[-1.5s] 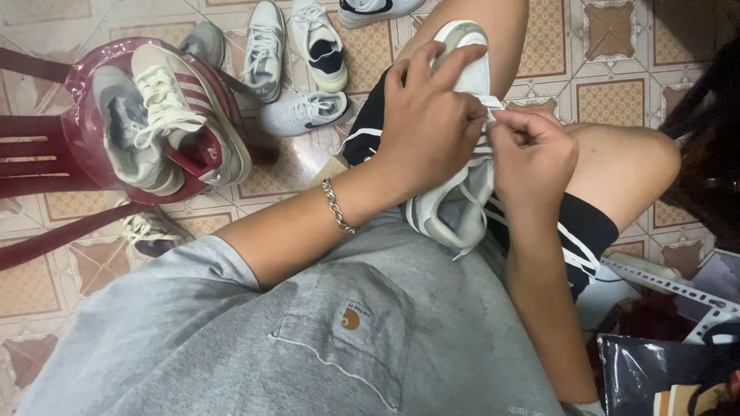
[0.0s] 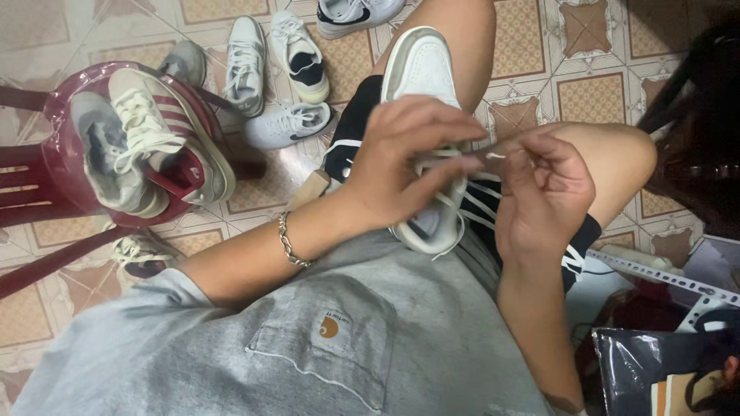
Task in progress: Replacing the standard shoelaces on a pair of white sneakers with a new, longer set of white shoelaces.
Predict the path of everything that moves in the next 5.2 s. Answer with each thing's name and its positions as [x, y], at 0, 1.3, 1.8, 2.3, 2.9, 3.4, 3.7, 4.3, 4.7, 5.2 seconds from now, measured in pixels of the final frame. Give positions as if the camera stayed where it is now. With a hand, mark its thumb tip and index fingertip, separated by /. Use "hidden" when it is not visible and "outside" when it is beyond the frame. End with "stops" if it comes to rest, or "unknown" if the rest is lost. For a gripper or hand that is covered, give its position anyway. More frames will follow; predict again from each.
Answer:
white and grey sneaker: [424, 141] [433, 160] [458, 161] [432, 148] [430, 144] [429, 139] stops
white shoelace: [453, 168] [459, 191] [475, 192] [445, 154] [441, 133] stops
left hand: [478, 166]/[482, 139] [471, 168]/[468, 170] [483, 170]/[478, 177] [446, 122]/[438, 122] [452, 132]/[434, 117] [447, 127]/[436, 115] [449, 134]/[440, 112] [453, 135]/[446, 114] stops
right hand: [512, 153]/[529, 144] [484, 174]/[472, 173] [488, 189]/[499, 177] [490, 123]/[486, 125] [460, 109]/[461, 106] [463, 111]/[465, 104] [471, 110]/[454, 112] [477, 117]/[470, 111] stops

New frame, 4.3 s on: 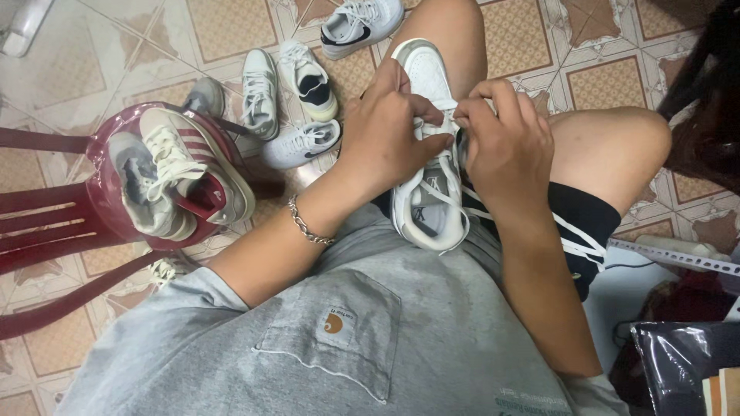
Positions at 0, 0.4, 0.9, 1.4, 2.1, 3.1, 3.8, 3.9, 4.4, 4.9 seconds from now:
left hand: [449, 141]/[441, 122] [450, 141]/[440, 122] [448, 140]/[442, 121] [448, 140]/[443, 122] [452, 138]/[445, 122] [434, 129]/[449, 126] [446, 130]/[447, 136] [448, 131]/[450, 135] [448, 127]/[439, 140] [445, 131]/[434, 139]
right hand: [471, 121]/[463, 117] [470, 118]/[458, 119] [471, 118]/[459, 117] [464, 120]/[459, 122] [461, 118]/[464, 117] [458, 129]/[451, 127] [457, 135]/[459, 129] [461, 134]/[460, 131] stops

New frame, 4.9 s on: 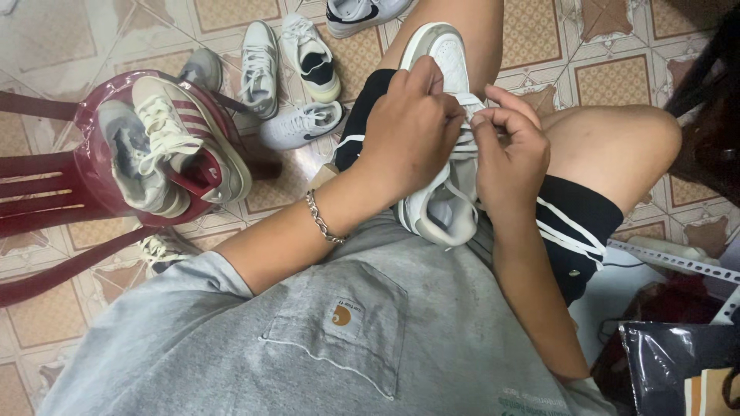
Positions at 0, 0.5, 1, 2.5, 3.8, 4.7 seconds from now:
white shoelace: [465, 133] [467, 132] [471, 134] [473, 139] [468, 140] [461, 157]
left hand: [459, 117]/[446, 125] [457, 109]/[442, 107] [470, 112]/[463, 117] [469, 106]/[460, 124] [466, 112]/[453, 122] [494, 133]/[474, 122]
right hand: [480, 119]/[475, 118] [481, 116]/[475, 116] [487, 114]/[479, 115] [488, 120]/[478, 115] [481, 121]/[475, 118] [493, 121]/[491, 116]

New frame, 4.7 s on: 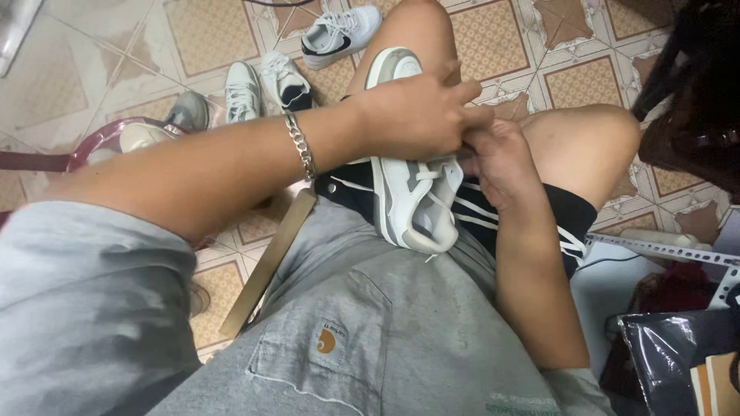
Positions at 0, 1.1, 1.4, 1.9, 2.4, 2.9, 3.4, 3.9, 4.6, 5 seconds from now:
white and grey sneaker: [413, 156] [417, 158] [416, 157] [416, 158] [413, 157] [414, 153] [412, 156] [413, 158] [425, 159] [424, 166]
white shoelace: [430, 169] [441, 153] [440, 151] [440, 151] [435, 148] [432, 144] [431, 144] [435, 149] [449, 151] [452, 160]
left hand: [456, 143]/[437, 136] [437, 121]/[450, 107] [438, 124]/[432, 131] [435, 132]/[433, 139] [429, 136]/[425, 148] [424, 127]/[407, 68] [424, 137]/[415, 70] [423, 142]/[416, 73] [449, 143]/[443, 136] [442, 144]/[432, 134]
right hand: [456, 133]/[453, 128] [451, 138]/[449, 131] [452, 136]/[448, 132] [450, 136]/[443, 135] [447, 133]/[441, 133] [448, 133]/[445, 132] [446, 144]/[446, 143] [450, 142]/[448, 137] [460, 143]/[459, 138] [460, 148]/[458, 138]

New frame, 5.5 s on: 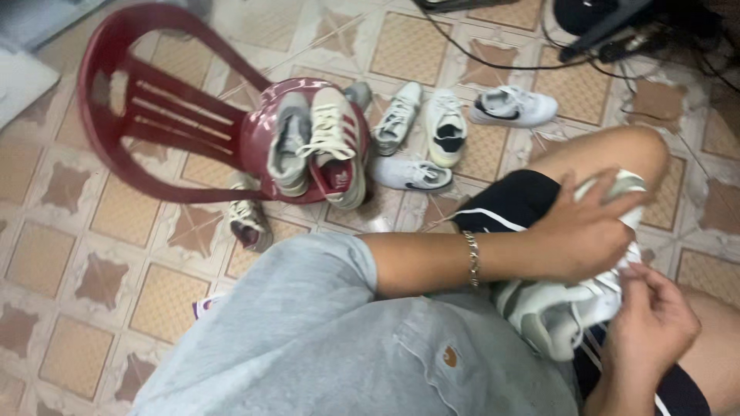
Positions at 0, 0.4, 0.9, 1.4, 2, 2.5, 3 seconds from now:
white and grey sneaker: [572, 272] [581, 270] [584, 262] [582, 262] [545, 258] [520, 222] [653, 298]
white shoelace: [607, 280] [615, 274] [625, 256] [620, 255] [544, 264] [630, 289] [649, 304]
left hand: [621, 256]/[621, 247] [619, 255]/[609, 258] [347, 155]/[359, 144] [334, 135]/[345, 102] [555, 250]/[569, 254] [495, 200]/[505, 217] unknown
right hand: [626, 271]/[629, 264] [628, 268]/[634, 264] [628, 270]/[638, 265] [624, 273]/[633, 268] [532, 270]/[549, 261] [632, 288]/[639, 275] [654, 300]/[660, 291]

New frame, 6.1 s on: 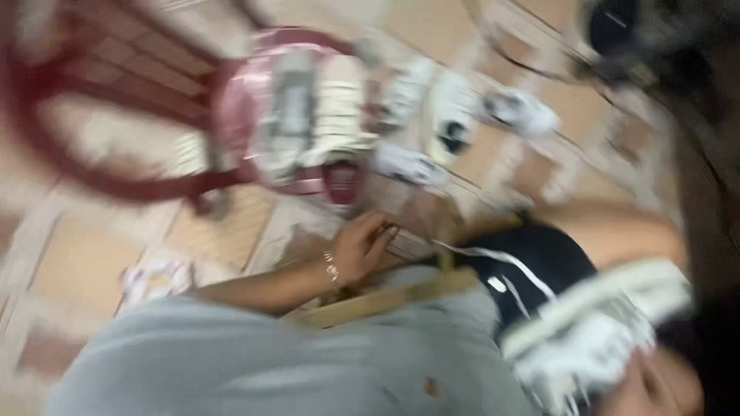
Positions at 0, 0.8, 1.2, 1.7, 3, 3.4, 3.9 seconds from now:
white and grey sneaker: [595, 335] [627, 362] [614, 351] [608, 348] [577, 329] [602, 356] [614, 354]
white shoelace: [630, 329] [649, 370] [635, 365] [624, 360] [593, 328] [616, 359] [619, 363]
left hand: [394, 230]/[397, 227] [666, 386]/[703, 375] [641, 364]/[650, 361] [644, 348]/[634, 341] [623, 325]/[615, 316] [645, 359]/[647, 358] [644, 355]/[641, 351]
right hand: [625, 365]/[632, 357] [639, 370]/[640, 367] [642, 359]/[642, 357] [640, 360]/[641, 351] [620, 331]/[615, 321] [620, 350]/[632, 347] [632, 355]/[646, 357]

